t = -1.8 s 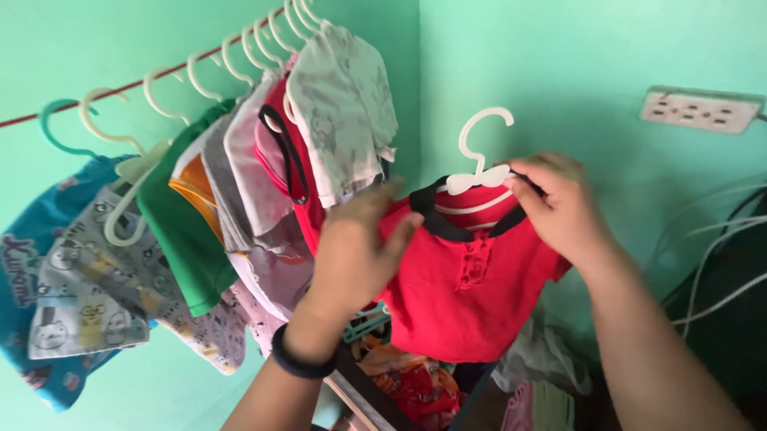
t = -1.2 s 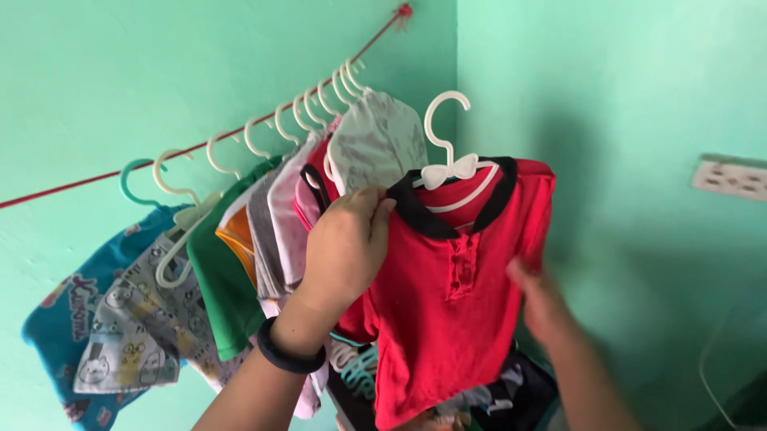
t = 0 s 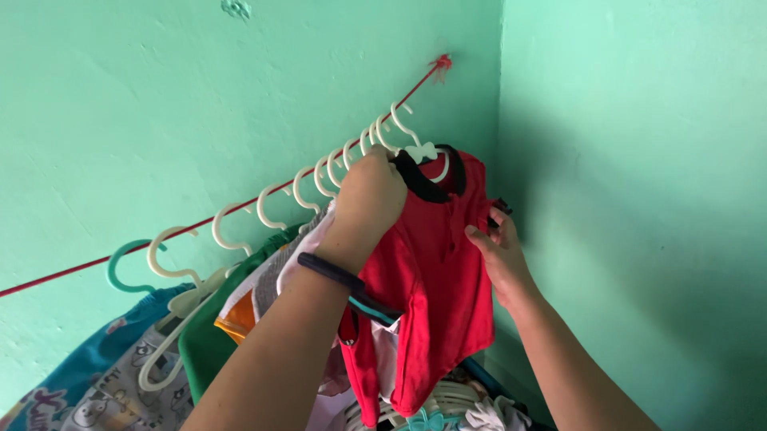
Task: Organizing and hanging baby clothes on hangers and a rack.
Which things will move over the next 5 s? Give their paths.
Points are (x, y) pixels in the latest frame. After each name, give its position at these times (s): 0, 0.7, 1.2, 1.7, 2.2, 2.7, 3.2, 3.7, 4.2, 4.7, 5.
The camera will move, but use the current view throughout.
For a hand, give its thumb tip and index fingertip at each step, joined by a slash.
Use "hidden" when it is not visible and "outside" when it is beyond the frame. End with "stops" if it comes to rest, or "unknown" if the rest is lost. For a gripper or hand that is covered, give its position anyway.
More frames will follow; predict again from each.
red baby polo shirt with black collar: (431, 275) (441, 377) stops
white hanger with bow: (421, 152) (425, 186) (425, 186) (425, 186) hidden hidden hidden hidden hidden hidden hidden
left hand: (391, 162)/(388, 155) (448, 325)/(457, 282) (434, 386)/(445, 339) outside/(436, 388) outside outside outside outside outside outside outside
right hand: (468, 227)/(491, 210) (460, 311)/(469, 278) (458, 374)/(458, 327) (466, 422)/(469, 369) outside/(482, 419) outside outside outside outside outside outside

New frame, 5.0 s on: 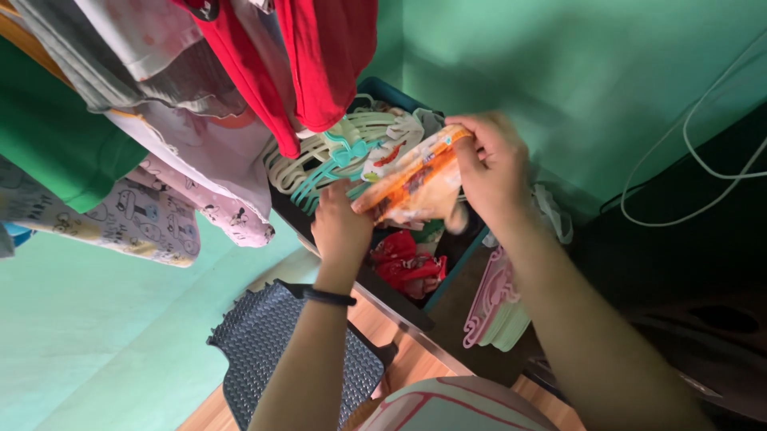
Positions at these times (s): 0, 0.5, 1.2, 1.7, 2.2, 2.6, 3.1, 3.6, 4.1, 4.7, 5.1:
orange cartoon-print baby shorts: (413, 186) (415, 217) (437, 200) (432, 190) (363, 182) (332, 164) (436, 145) (468, 223) (499, 234) (498, 214) (457, 233)
left hand: (371, 208)/(349, 180) (359, 179)/(332, 145) (432, 178)/(429, 146) (429, 161)/(422, 130) (414, 172)/(414, 156) (406, 182)/(412, 167) (401, 174)/(399, 167) (395, 161)/(407, 168) (405, 186)/(402, 176) (399, 206)/(402, 197) (395, 191)/(400, 183)
right hand: (462, 133)/(454, 118) (483, 157)/(486, 148) (442, 166)/(445, 152) (447, 155)/(451, 150) (448, 158)/(445, 151) (432, 170)/(430, 162) (424, 156)/(415, 151) (427, 177)/(423, 155) (423, 180)/(424, 167) (455, 133)/(447, 130) (417, 200)/(416, 201)

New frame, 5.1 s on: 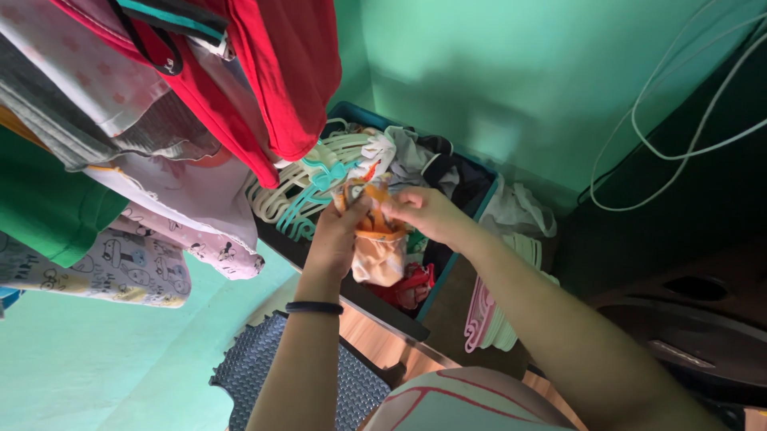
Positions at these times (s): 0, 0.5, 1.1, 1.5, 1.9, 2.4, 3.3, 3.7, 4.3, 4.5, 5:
orange cartoon-print baby shorts: (376, 230) (386, 207) (388, 232) (386, 222) (389, 200) (380, 215) (390, 185) (408, 220) (399, 224) (400, 223) (410, 223)
left hand: (365, 200)/(370, 191) (374, 216)/(364, 209) (377, 204)/(383, 206) (386, 219)/(375, 200) (361, 214)/(364, 213) (355, 195)/(365, 187) (295, 173)/(309, 175) (401, 169)/(399, 190) (392, 225)/(388, 205) (375, 212)/(371, 189) (406, 202)/(401, 202)
right hand: (389, 206)/(389, 208) (394, 161)/(389, 163) (409, 200)/(413, 188) (412, 191)/(414, 192) (448, 158)/(425, 162) (421, 200)/(430, 185) (468, 129)/(453, 136) (439, 188)/(448, 181) (406, 225)/(400, 206) (414, 213)/(412, 202) (435, 185)/(432, 188)

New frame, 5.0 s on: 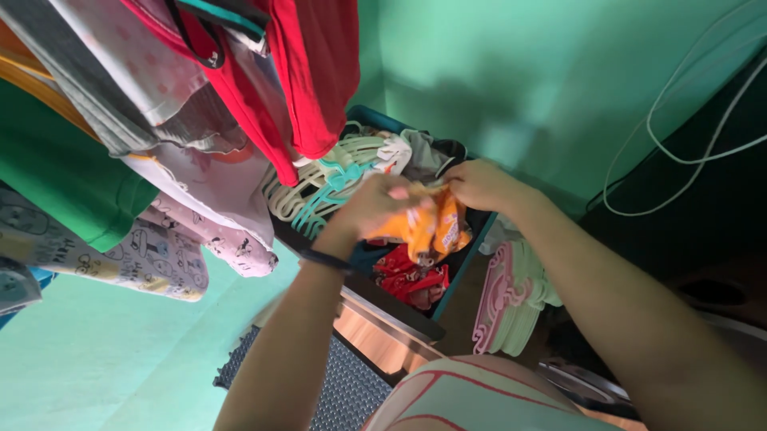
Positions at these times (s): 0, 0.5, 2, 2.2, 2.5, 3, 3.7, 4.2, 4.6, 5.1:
orange cartoon-print baby shorts: (425, 220) (418, 183) (407, 216) (415, 224) (406, 201) (375, 151) (372, 177) (401, 182) (396, 171) (402, 181)
left hand: (424, 198)/(419, 199) (414, 233)/(408, 227) (434, 186)/(402, 153) (425, 170)/(400, 141) (420, 115)/(399, 104) (345, 134)/(343, 134) (340, 155)/(333, 146) (394, 141)/(404, 160) (424, 145)/(418, 181) (421, 147)/(414, 195)
right hand: (450, 185)/(446, 188) (449, 183)/(422, 160) (426, 158)/(423, 145) (419, 157)/(414, 148) (384, 190)/(425, 101) (420, 156)/(421, 121) (398, 186)/(404, 169) (382, 205)/(402, 151) (382, 203)/(389, 190) (390, 219)/(393, 208)

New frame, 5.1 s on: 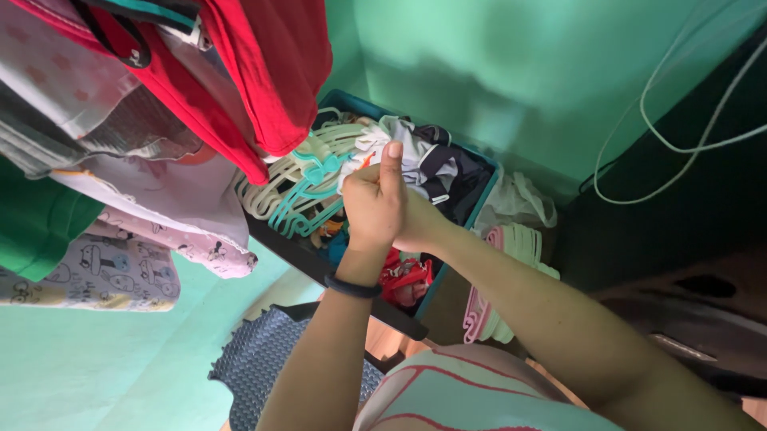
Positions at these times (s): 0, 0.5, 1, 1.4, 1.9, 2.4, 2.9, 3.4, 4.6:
orange cartoon-print baby shorts: (378, 183) (388, 190) (397, 197) (402, 187) (403, 208) (399, 219) (397, 220) (375, 225) (369, 206)
left hand: (394, 146)/(392, 197) (381, 159)/(402, 209) (364, 178)/(385, 175) (391, 197)/(383, 181) (388, 208)/(378, 199) (377, 198)/(370, 189) (357, 144)/(381, 193) (387, 161)/(381, 140) (302, 172)/(297, 157)
right hand: (369, 221)/(372, 209) (377, 234)/(382, 221) (385, 232)/(389, 218) (390, 217)/(411, 169) (405, 209)/(399, 186) (423, 182)/(402, 177) (418, 200)/(414, 174) (397, 233)/(394, 208) (441, 140)/(448, 130)

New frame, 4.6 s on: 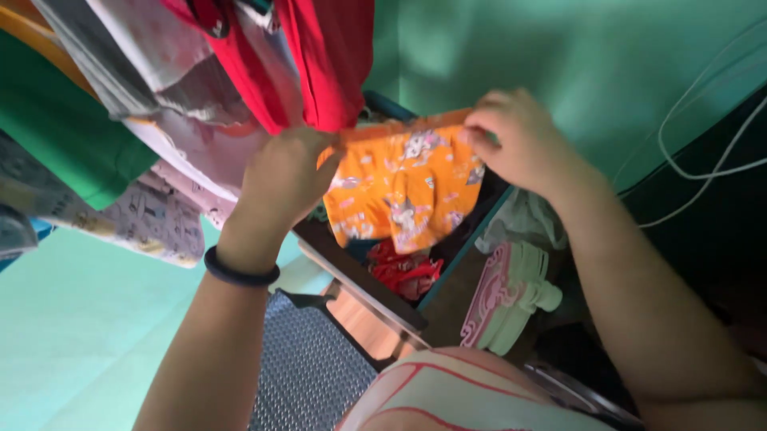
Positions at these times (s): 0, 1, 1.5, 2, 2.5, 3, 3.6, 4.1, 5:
orange cartoon-print baby shorts: (404, 182) (407, 243) (404, 248) (404, 248) (404, 248) (404, 248) (404, 248) (418, 252) (407, 246)
teal hanger with bow: (350, 156) (350, 156) (350, 156) (331, 162) (332, 169) (331, 164) (341, 161) (404, 132) (403, 158)
left hand: (338, 158)/(336, 144) (367, 221)/(365, 217) (371, 225)/(367, 210) (373, 230)/(370, 216) (376, 231)/(373, 217) (373, 232)/(376, 219) (381, 233)/(388, 217) (379, 225)/(392, 205) (369, 201)/(368, 195)
right hand: (464, 147)/(471, 139) (410, 236)/(417, 196) (379, 177)/(382, 175) (352, 175)/(347, 155) (341, 187)/(355, 175) (363, 165)/(369, 158) (428, 116)/(429, 113) (426, 111)/(426, 127) (419, 141)/(423, 159)

